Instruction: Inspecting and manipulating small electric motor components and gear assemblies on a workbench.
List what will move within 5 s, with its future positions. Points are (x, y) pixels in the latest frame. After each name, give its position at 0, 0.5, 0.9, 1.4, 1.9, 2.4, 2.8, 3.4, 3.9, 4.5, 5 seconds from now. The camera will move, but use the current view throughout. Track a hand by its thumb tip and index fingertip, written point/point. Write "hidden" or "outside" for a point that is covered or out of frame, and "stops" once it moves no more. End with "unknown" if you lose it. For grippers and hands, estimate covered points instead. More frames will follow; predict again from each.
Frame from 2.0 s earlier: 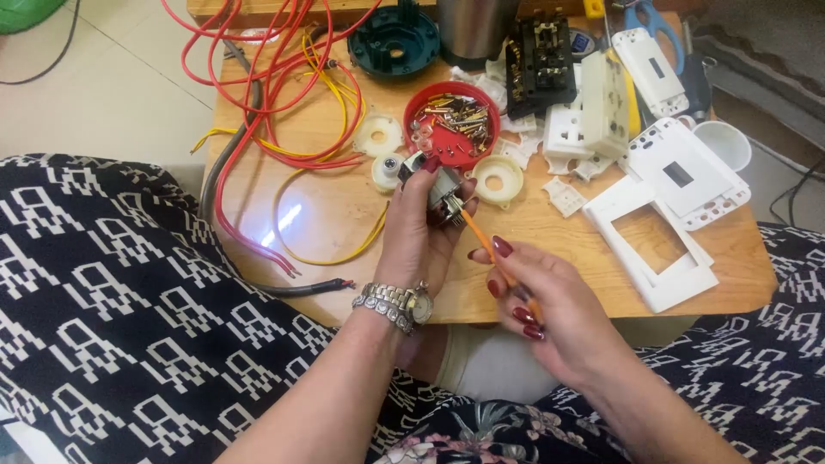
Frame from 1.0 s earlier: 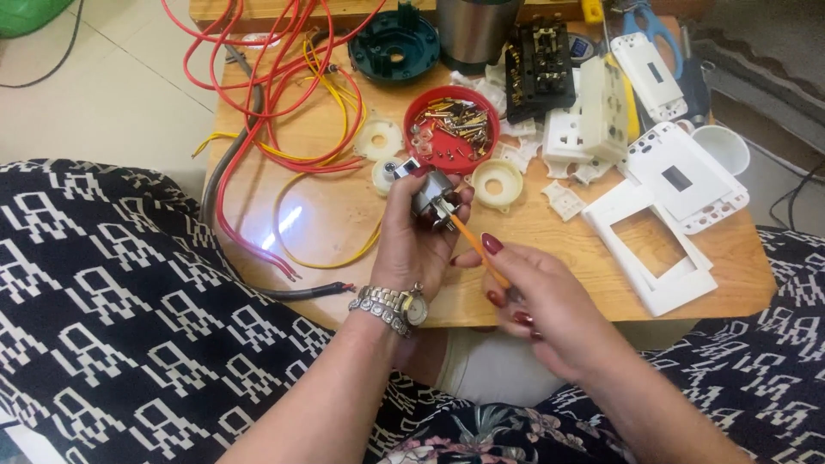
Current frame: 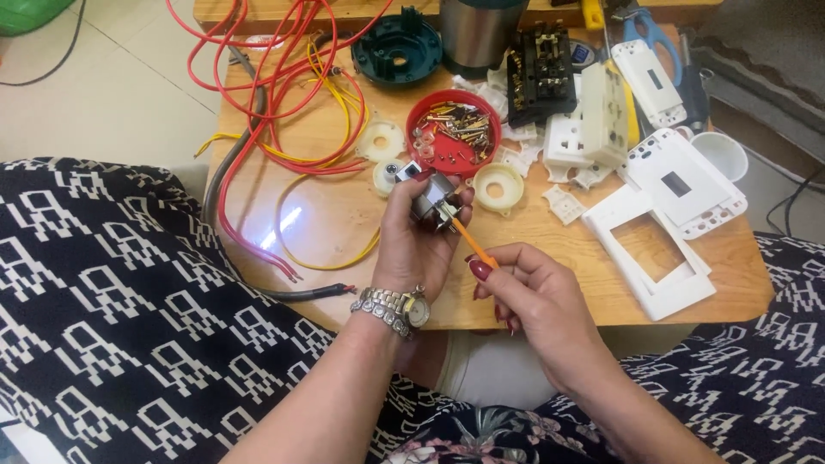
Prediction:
small metal electric motor: (432, 200) (435, 200) (437, 199) (436, 197) (436, 197) (436, 200) (436, 202) (438, 206) (449, 185) (445, 192) (491, 192)
orange screwdriver: (485, 256) (489, 260) (495, 250) (487, 260) (485, 253) (482, 253) (474, 249) (524, 240) (529, 218) (528, 203) (528, 203)
left hand: (418, 178)/(449, 175) (425, 171)/(453, 175) (426, 170)/(444, 174) (420, 174)/(440, 167) (421, 175)/(439, 172) (420, 176)/(442, 173) (421, 178)/(442, 179) (443, 179)/(432, 171) (501, 211)/(442, 151) (496, 201)/(443, 164) (467, 167)/(477, 165)
right hand: (483, 270)/(475, 266) (493, 250)/(473, 267) (494, 258)/(484, 243) (494, 258)/(459, 258) (497, 252)/(462, 262) (481, 266)/(458, 266) (481, 260)/(455, 272) (521, 247)/(509, 242) (542, 233)/(553, 189) (512, 235)/(514, 204) (470, 221)/(503, 177)

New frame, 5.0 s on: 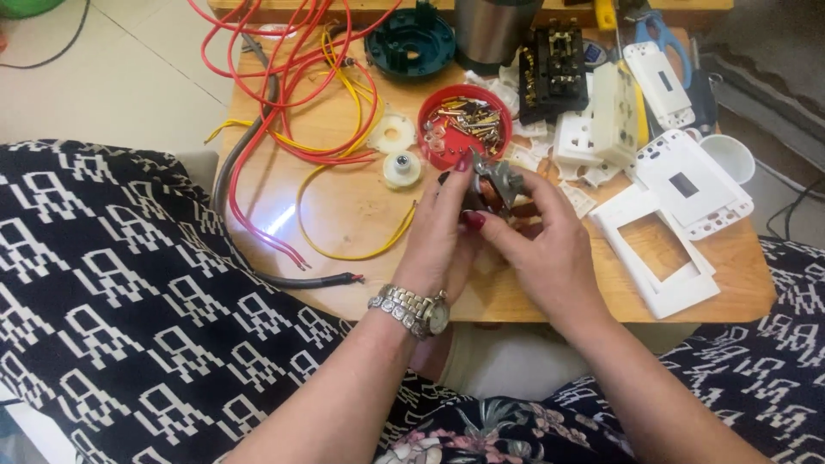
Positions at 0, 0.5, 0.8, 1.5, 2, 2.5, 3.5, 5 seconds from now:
small metal electric motor: (490, 188) (478, 192) (471, 195) (440, 227) (451, 239) (471, 240) (437, 268) (446, 253)
cream round plastic mounting plate with tabs: (392, 133) (392, 133) (392, 133) (392, 133) (392, 133) (392, 133) (386, 137) (385, 152)
red round dish of screws: (464, 126) (464, 126) (464, 126) (464, 126) (464, 126) (454, 153) (461, 171) (461, 171)
left hand: (467, 162)/(477, 162) (410, 167)/(435, 208) (410, 167)/(404, 160) (390, 171)/(363, 144) (414, 180)/(428, 147) (451, 212)/(461, 196) (375, 153)/(377, 142) (353, 151)/(364, 144)
right hand: (468, 216)/(502, 174) (466, 220)/(491, 167) (459, 223)/(484, 173) (430, 245)/(450, 209) (458, 261)/(473, 221) (479, 276)/(480, 214) (447, 281)/(463, 256) (439, 254)/(466, 240)

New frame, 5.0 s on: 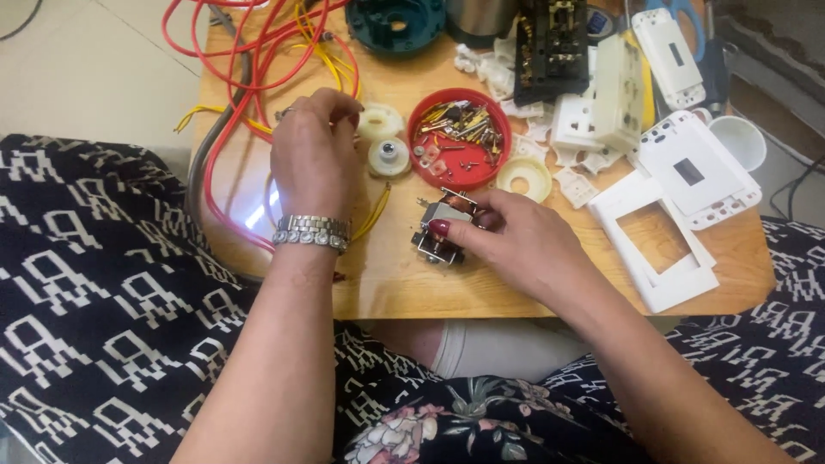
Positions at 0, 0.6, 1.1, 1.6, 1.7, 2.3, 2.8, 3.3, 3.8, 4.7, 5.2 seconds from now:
small metal electric motor: (445, 228) (431, 240) (459, 199) (468, 197) (467, 197) (467, 201) (461, 210) (459, 212) (461, 213) (455, 210) (449, 210)
cream round plastic mounting plate with tabs: (378, 122) (376, 94) (435, 110) (468, 170) (468, 171) (469, 173) (465, 181) (464, 183) (465, 183) (457, 187) (451, 179)
left hand: (347, 125)/(358, 117) (343, 102)/(355, 84) (390, 115)/(401, 87) (432, 183)/(445, 161) (433, 187)/(446, 164) (417, 185)/(428, 155) (419, 178)/(432, 157) (421, 178)/(429, 154) (391, 181)/(397, 143) (435, 239)/(440, 158) (436, 234)/(441, 146)
right hand: (438, 229)/(466, 215) (428, 250)/(446, 211) (453, 234)/(473, 167) (454, 222)/(477, 157) (454, 221)/(477, 159) (454, 221)/(487, 136) (451, 227)/(491, 133) (451, 230)/(489, 133) (450, 230)/(493, 132) (449, 233)/(488, 119) (447, 225)/(495, 107)

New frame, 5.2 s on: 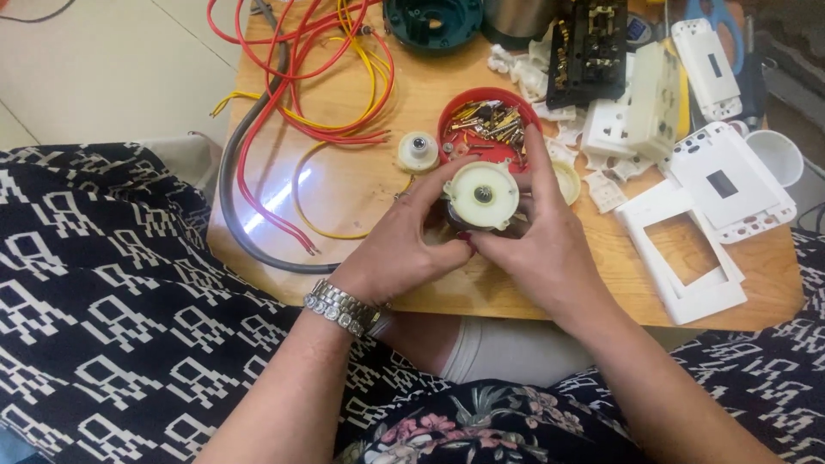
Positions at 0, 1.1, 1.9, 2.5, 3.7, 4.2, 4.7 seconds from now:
small metal electric motor: (477, 224) (492, 233) (489, 230) (488, 231) (479, 250) stops
cream round plastic mounting plate with tabs: (483, 195) (488, 203) (488, 198) (487, 197) (470, 215) (475, 214) (476, 212)
left hand: (463, 248)/(473, 160) (498, 244)/(489, 175) (483, 238)/(483, 167) (490, 240)/(484, 142) (475, 259)/(466, 177) (480, 258)/(469, 173) (483, 255)/(472, 175)
right hand: (474, 240)/(531, 124) (542, 223)/(527, 155) (517, 186)/(511, 172) (515, 192)/(514, 174) (520, 173)/(488, 176) (527, 170)/(491, 177) (492, 173)/(490, 163)

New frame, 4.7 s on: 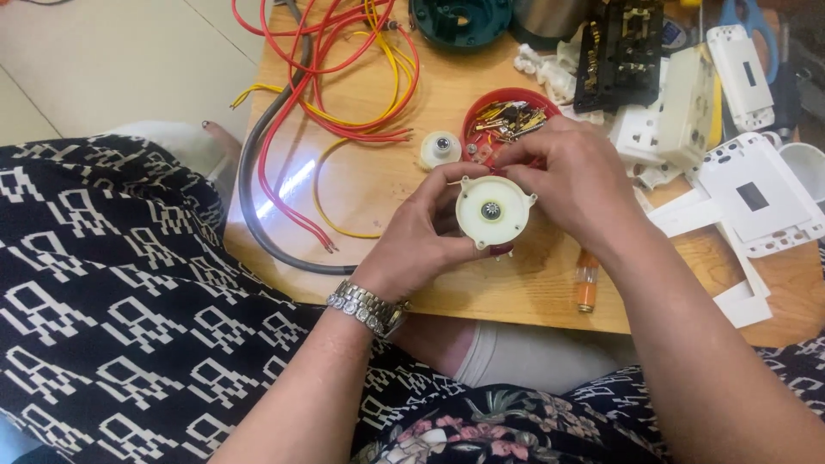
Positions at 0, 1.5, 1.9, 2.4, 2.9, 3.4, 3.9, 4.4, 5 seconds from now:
tiny metal screw: hidden hidden hidden hidden (509, 148) (481, 183) (495, 186) (485, 207) (491, 190)
right hand: (506, 171)/(504, 161) (506, 167)/(515, 166) (532, 162)/(528, 157) (507, 174)/(509, 164) (525, 147)/(523, 152) (498, 189)/(495, 177) (509, 191)/(514, 185) (501, 215)/(505, 208) (509, 194)/(510, 183)

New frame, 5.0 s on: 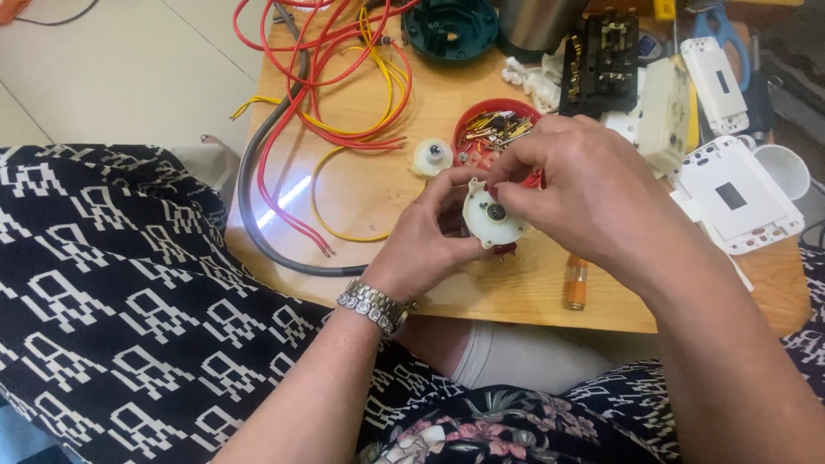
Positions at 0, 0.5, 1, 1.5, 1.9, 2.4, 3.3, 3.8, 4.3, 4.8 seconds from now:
right hand: (505, 196)/(506, 185) (493, 203)/(495, 202) (500, 200)/(507, 196) (493, 201)/(496, 196) (493, 199)/(496, 197) (494, 195)/(494, 191) (496, 192)/(497, 189) (502, 189)/(506, 188) (502, 191)/(505, 185) (501, 196)/(505, 197)

